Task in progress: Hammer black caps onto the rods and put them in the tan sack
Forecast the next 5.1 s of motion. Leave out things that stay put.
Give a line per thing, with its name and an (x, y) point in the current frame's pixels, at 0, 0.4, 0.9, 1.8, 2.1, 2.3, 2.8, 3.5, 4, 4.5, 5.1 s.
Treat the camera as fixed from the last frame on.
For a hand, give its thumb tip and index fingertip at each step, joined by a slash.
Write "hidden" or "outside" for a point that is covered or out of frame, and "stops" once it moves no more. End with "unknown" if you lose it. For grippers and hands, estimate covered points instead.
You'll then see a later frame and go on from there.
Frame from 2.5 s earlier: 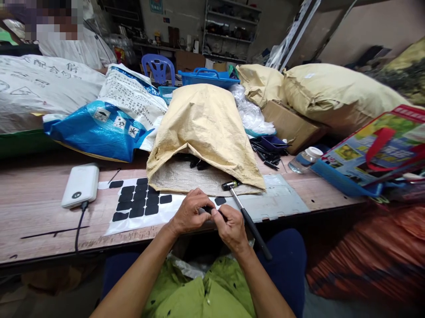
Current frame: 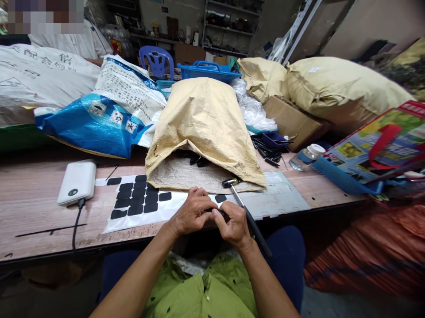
small mallet with black handle: (248, 214) (248, 214) (248, 214) (248, 214) (248, 214) (248, 214) (249, 216) (238, 230) (227, 230) (245, 214) (247, 219)
left hand: (215, 212)/(218, 212) (213, 209)/(212, 214) (214, 219)/(217, 214) (201, 175)/(202, 168) (194, 159)/(192, 158) (189, 163)/(186, 163) (209, 202)/(210, 198) (209, 204)/(210, 200) (208, 204)/(210, 201) (206, 200)/(206, 196) (207, 205)/(205, 198)
right hand: (216, 211)/(223, 220) (214, 204)/(220, 219) (218, 217)/(224, 228) (213, 253)/(209, 245) (214, 255)/(211, 249) (214, 255)/(213, 255) (251, 224)/(252, 218) (234, 237)/(234, 218) (227, 236)/(224, 216) (245, 215)/(241, 203) (207, 210)/(205, 204)

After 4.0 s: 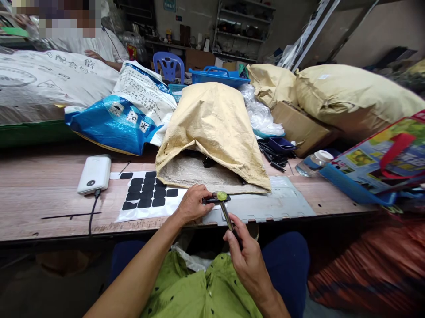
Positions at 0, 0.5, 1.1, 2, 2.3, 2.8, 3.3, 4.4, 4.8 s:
small mallet with black handle: (231, 227) (249, 213) stops
black plastic rod piece: (215, 200) (212, 194) (210, 199) (216, 206) (217, 206) (218, 208) stops
left hand: (213, 203)/(214, 200) (212, 199)/(211, 195) (212, 203)/(211, 197) (217, 208)/(218, 206) (212, 205)/(217, 206) (212, 205)/(216, 205) (213, 207)/(218, 207) (217, 210)/(219, 211) (216, 209)/(217, 211)
right hand: (230, 234)/(228, 215) (249, 216)/(246, 204) (212, 208)/(211, 202) (222, 211)/(220, 209) (221, 209)/(217, 209) (217, 212)/(217, 209) (215, 211)/(222, 217) (216, 214)/(220, 214) (217, 210)/(220, 219)

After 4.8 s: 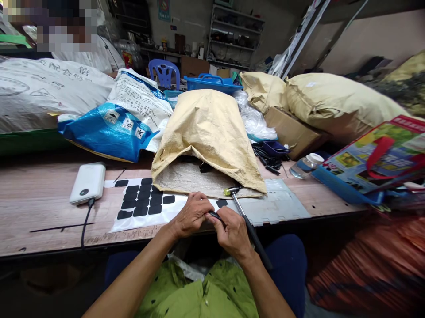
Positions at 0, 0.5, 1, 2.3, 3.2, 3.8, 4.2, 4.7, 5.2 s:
small mallet with black handle: (247, 222) (247, 222) (247, 222) (250, 224) (237, 230) (235, 230) (245, 218) (248, 222) (248, 222)
black plastic rod piece: (215, 216) (213, 257) hidden hidden hidden hidden hidden hidden hidden
black plastic rod piece: hidden hidden hidden (208, 186) (211, 204) (212, 203) (209, 197) (205, 201) (206, 205)
left hand: (213, 214)/(214, 216) (216, 219)/(216, 215) (214, 213)/(212, 214) (209, 190)/(208, 187) (212, 207)/(211, 203) (210, 208)/(210, 203) (211, 201)/(209, 199) (208, 204)/(207, 200) (209, 207)/(206, 203)
right hand: (213, 216)/(217, 224) (218, 263)/(225, 269) (208, 261)/(209, 258) (249, 228)/(248, 224) (240, 241)/(236, 220) (236, 237)/(231, 219) (247, 223)/(243, 210) (211, 214)/(211, 208) (209, 212)/(212, 218)

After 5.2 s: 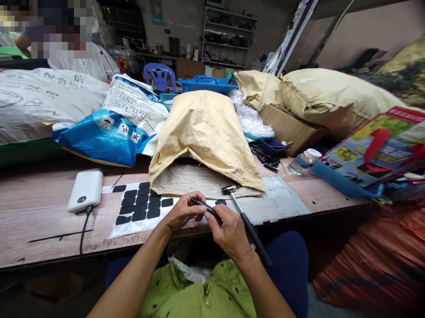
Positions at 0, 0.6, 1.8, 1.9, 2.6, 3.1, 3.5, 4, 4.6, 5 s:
black plastic rod piece: (205, 207) (204, 217) (204, 214) (206, 214) (206, 216) (208, 216) stops
left hand: (206, 208)/(204, 204) (204, 218)/(201, 214) (207, 219)/(204, 211) (207, 220)/(206, 210) (210, 223)/(205, 214) (210, 222)/(205, 213) (212, 223)/(205, 215) (211, 222)/(204, 214) (213, 223)/(208, 213) (214, 222)/(210, 215)
right hand: (208, 213)/(211, 220) (204, 223)/(206, 226) (208, 228)/(211, 225) (210, 225)/(211, 222) (214, 219)/(213, 217) stops

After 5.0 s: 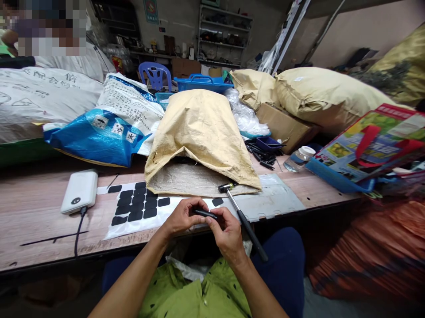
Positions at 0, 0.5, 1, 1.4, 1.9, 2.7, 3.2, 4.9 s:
left hand: (210, 219)/(207, 213) (210, 218)/(207, 215) (203, 212)/(203, 211) (207, 215)/(205, 210) (210, 217)/(204, 211) (210, 218)/(204, 213) (209, 222)/(203, 214) (187, 164)/(186, 162)
right hand: (209, 218)/(210, 215) (210, 215)/(208, 216) (206, 210)/(206, 212) (205, 218)/(208, 208) (207, 216)/(207, 209) (207, 215)/(207, 212) (209, 214)/(207, 216) (209, 263)/(206, 260)

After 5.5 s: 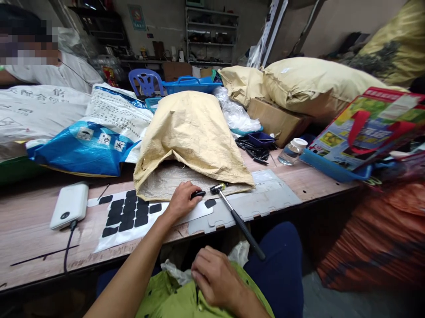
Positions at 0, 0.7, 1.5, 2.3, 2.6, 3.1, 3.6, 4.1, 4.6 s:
small mallet with black handle: (237, 217) (239, 212) (216, 220) (225, 214) stops
left hand: (200, 196)/(201, 192) (200, 199)/(200, 195) (200, 200)/(200, 188) (194, 192)/(199, 188) (192, 190)/(199, 189) (195, 195)/(200, 201) (199, 202)/(202, 196) (200, 202)/(202, 198) (201, 201)/(202, 200)
right hand: (200, 271)/(196, 272) (239, 222)/(243, 213) (213, 222)/(212, 210) (225, 217)/(222, 204) (220, 214)/(219, 203) (201, 199)/(198, 191) (203, 200)/(201, 195) (196, 203)/(203, 203) (197, 201)/(204, 208)

